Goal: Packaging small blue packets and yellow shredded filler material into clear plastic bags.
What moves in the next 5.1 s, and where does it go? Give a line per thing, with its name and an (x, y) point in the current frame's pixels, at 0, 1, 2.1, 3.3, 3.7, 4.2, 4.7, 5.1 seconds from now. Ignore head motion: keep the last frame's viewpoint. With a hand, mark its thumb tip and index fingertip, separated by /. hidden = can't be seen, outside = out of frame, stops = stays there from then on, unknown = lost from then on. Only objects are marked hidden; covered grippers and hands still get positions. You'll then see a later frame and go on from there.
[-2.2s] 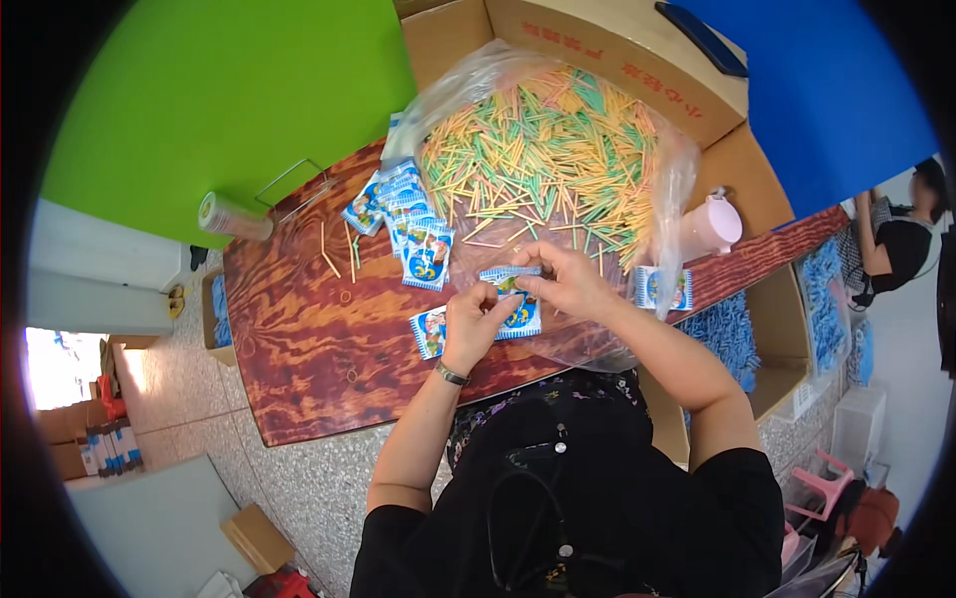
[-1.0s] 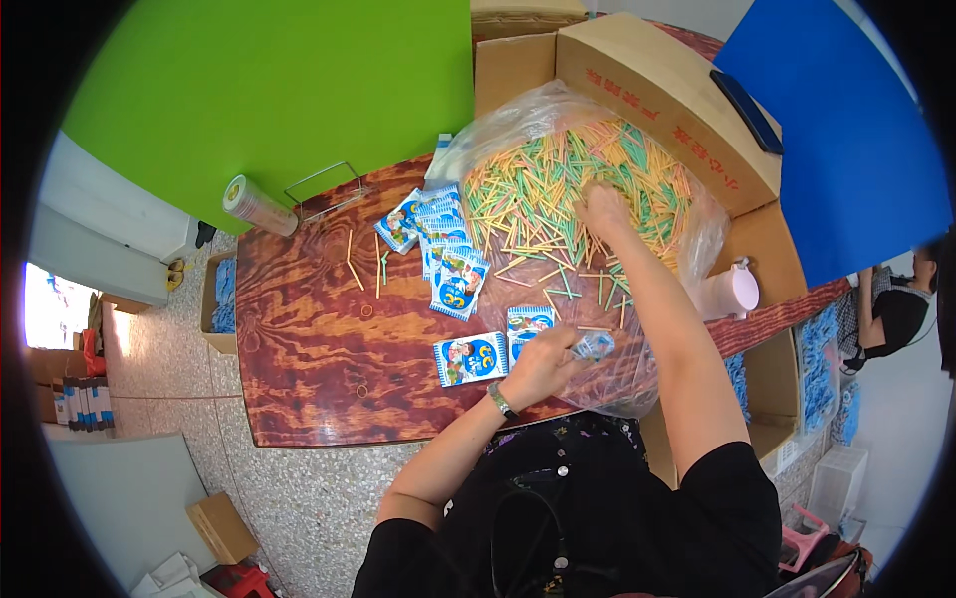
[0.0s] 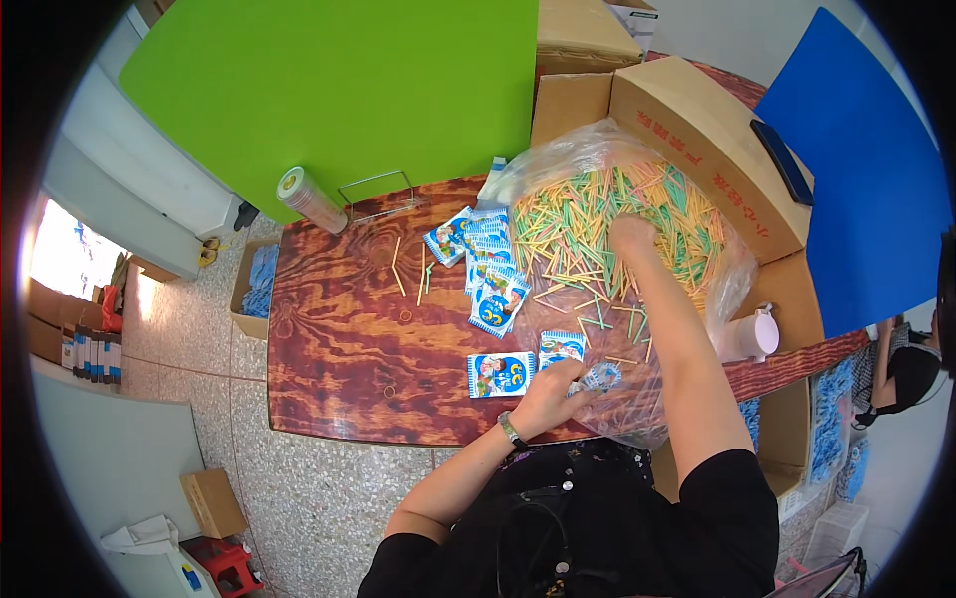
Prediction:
blue candy packet: (600, 377) (595, 373) (577, 372) (570, 368) (564, 367) (570, 362) (568, 355) (570, 345)
bunch of colored candy sticks: hidden hidden hidden (596, 316) (619, 318) (619, 323) (591, 346) (577, 335)
left hand: (596, 394)/(583, 379) (593, 392)/(577, 380) (579, 390)/(575, 378) (565, 383)/(560, 369) (561, 382)/(556, 367) (561, 374)/(556, 356) (562, 364)/(556, 346) (570, 365)/(562, 346)
right hand: (617, 230)/(629, 225) (625, 237)/(632, 230) (622, 333)/(628, 332) (608, 319)/(614, 313) (612, 334)/(610, 328) (625, 322)/(627, 320) (608, 349)/(608, 340) (610, 336)/(600, 320)

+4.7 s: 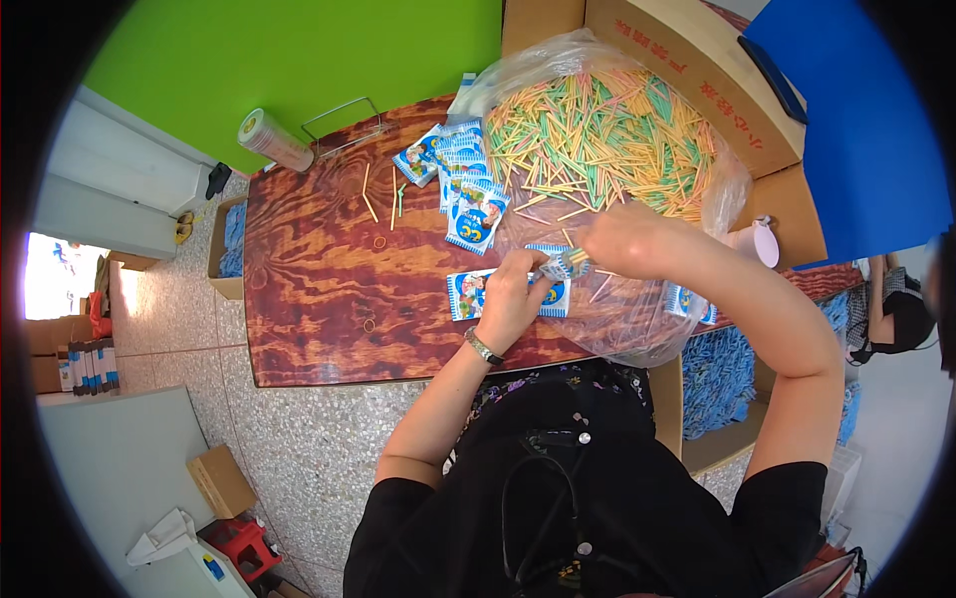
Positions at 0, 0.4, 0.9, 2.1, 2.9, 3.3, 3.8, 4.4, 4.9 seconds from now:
blue candy packet: (554, 269) (554, 258) (526, 235) (480, 225) stops
blue candy packet: (551, 295) (551, 295) (551, 295) (551, 295) (560, 268) (552, 265) (605, 303) (607, 288) (565, 275)
bunch of colored candy sticks: (578, 256) (563, 245) (529, 226) hidden hidden hidden hidden hidden hidden
bunch of colored candy sticks: hidden hidden hidden hidden hidden hidden hidden (625, 186) (608, 219)
left hand: (548, 279)/(540, 259) (557, 278)/(547, 258) (521, 261)/(513, 236) (524, 265)/(520, 248) (555, 280)/(541, 280) (558, 284)/(547, 280) (596, 318)/(592, 299) (596, 307)/(590, 290) (571, 293)/(556, 282)
right hand: (597, 258)/(596, 249) (598, 241)/(586, 224) (555, 219)/(550, 212) (559, 254)/(555, 246) (609, 190)/(617, 193) (596, 182)/(613, 186) (605, 189)/(612, 190) (617, 191)/(615, 199) (612, 238)/(618, 236)

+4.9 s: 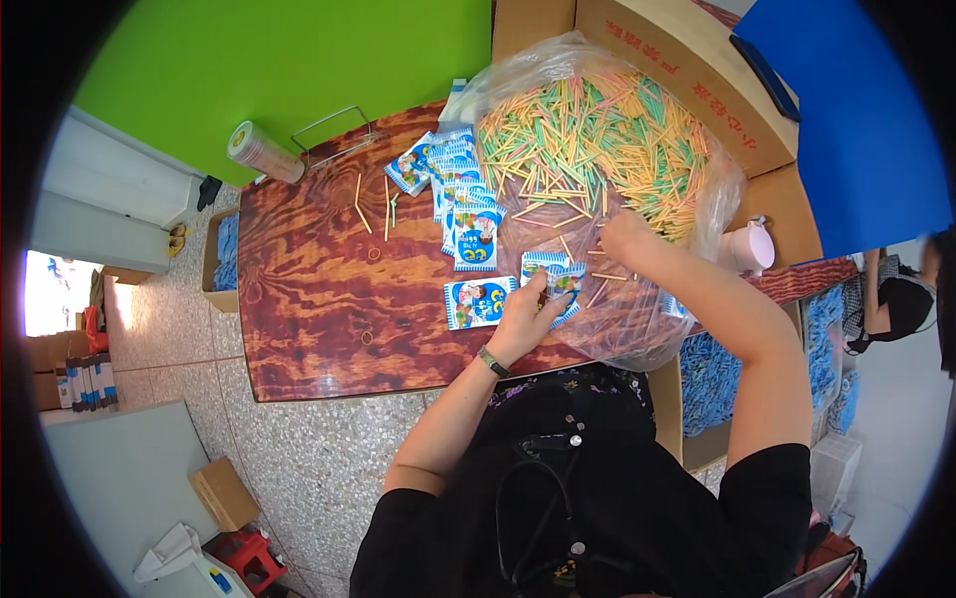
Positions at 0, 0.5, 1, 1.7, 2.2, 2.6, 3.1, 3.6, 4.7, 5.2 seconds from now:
blue candy packet: (563, 283) (550, 266) (546, 264) (551, 260) (547, 251) (497, 238) (469, 240) stops
blue candy packet: (539, 269) (539, 269) (539, 269) (539, 269) (539, 269) (539, 269) (539, 269) (539, 269) (572, 263) (590, 284)
bunch of colored candy sticks: (603, 223) (598, 217) (567, 250) (567, 248) (552, 237) hidden hidden hidden hidden hidden
left hand: (569, 299)/(553, 288) (544, 279)/(535, 272) (536, 270)/(533, 258) (531, 267)/(537, 252) (543, 268)/(537, 243) (492, 263)/(478, 229) (475, 256)/(436, 209) (515, 270)/(502, 233) (553, 285)/(547, 276) (590, 313)/(579, 296)
right hand: (608, 242)/(614, 239) (605, 235)/(605, 227) (598, 249)/(597, 242) (592, 258)/(601, 249) (586, 248)/(563, 217) (519, 231)/(534, 217) (516, 230)/(521, 214) (547, 275)/(555, 251) (562, 266)/(555, 248) (572, 188)/(582, 164)

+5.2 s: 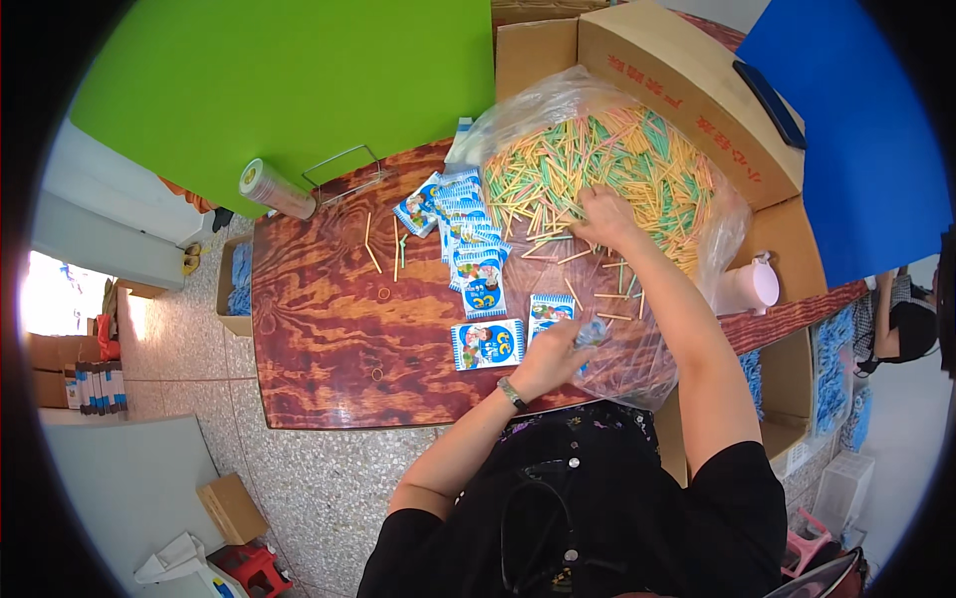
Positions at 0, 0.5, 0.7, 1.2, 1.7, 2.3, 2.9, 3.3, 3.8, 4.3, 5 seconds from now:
blue candy packet: (589, 333) (621, 351) (621, 352) (621, 351) (620, 349) (620, 350) (619, 351) (622, 347) (602, 339) (577, 338) (561, 324)
bunch of colored candy sticks: hidden hidden hidden hidden (601, 207) (599, 223) (606, 228) (603, 266) (605, 272) (604, 282) (603, 296)
left hand: (594, 352)/(584, 336) (603, 361)/(605, 336) (602, 364)/(602, 340) (601, 363)/(600, 341) (606, 363)/(600, 339) (608, 363)/(600, 340) (605, 360)/(600, 341) (602, 354)/(599, 340) (597, 358)/(596, 335) (580, 354)/(569, 338) (568, 345)/(557, 327)
right hand: (577, 225)/(588, 200) (582, 212)/(597, 192) (577, 207)/(591, 189) (587, 197)/(591, 189) (597, 197)/(599, 207) (605, 210)/(595, 213) (607, 215)/(600, 226) (603, 277)/(616, 266) (611, 279)/(614, 274) (599, 283)/(603, 281) (621, 297)/(618, 286)

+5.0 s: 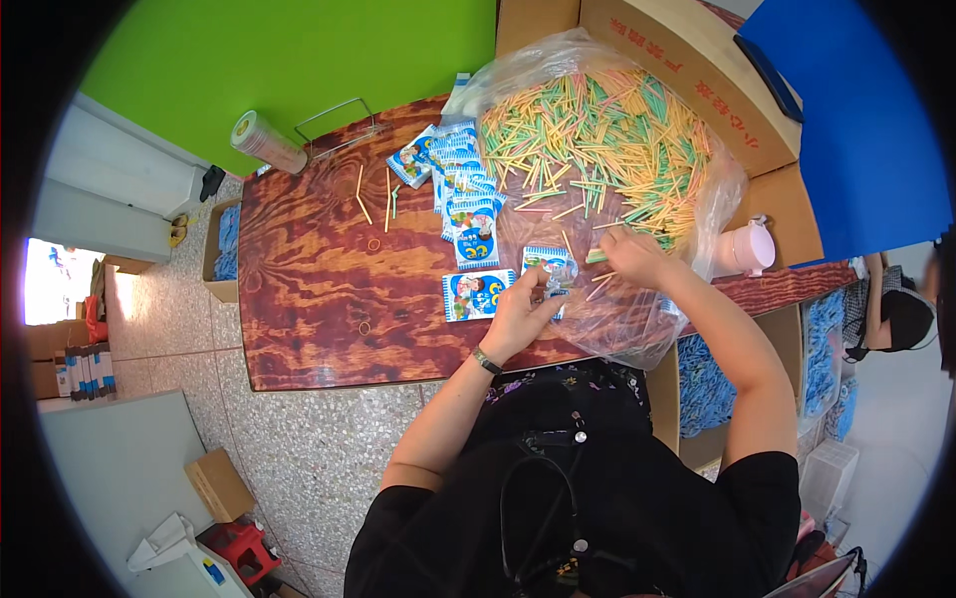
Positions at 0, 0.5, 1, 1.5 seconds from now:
blue candy packet: (557, 277) (552, 271) (562, 269) (521, 236)
bunch of colored candy sticks: (597, 256) (582, 258) (571, 266) (519, 224)
left hand: (562, 300)/(552, 282) (555, 287)/(543, 265) (549, 281)/(544, 255) (513, 269)/(505, 234)
right hand: (616, 257)/(613, 246) (602, 257)/(595, 245) (598, 264)/(568, 225) (547, 223)/(541, 216)

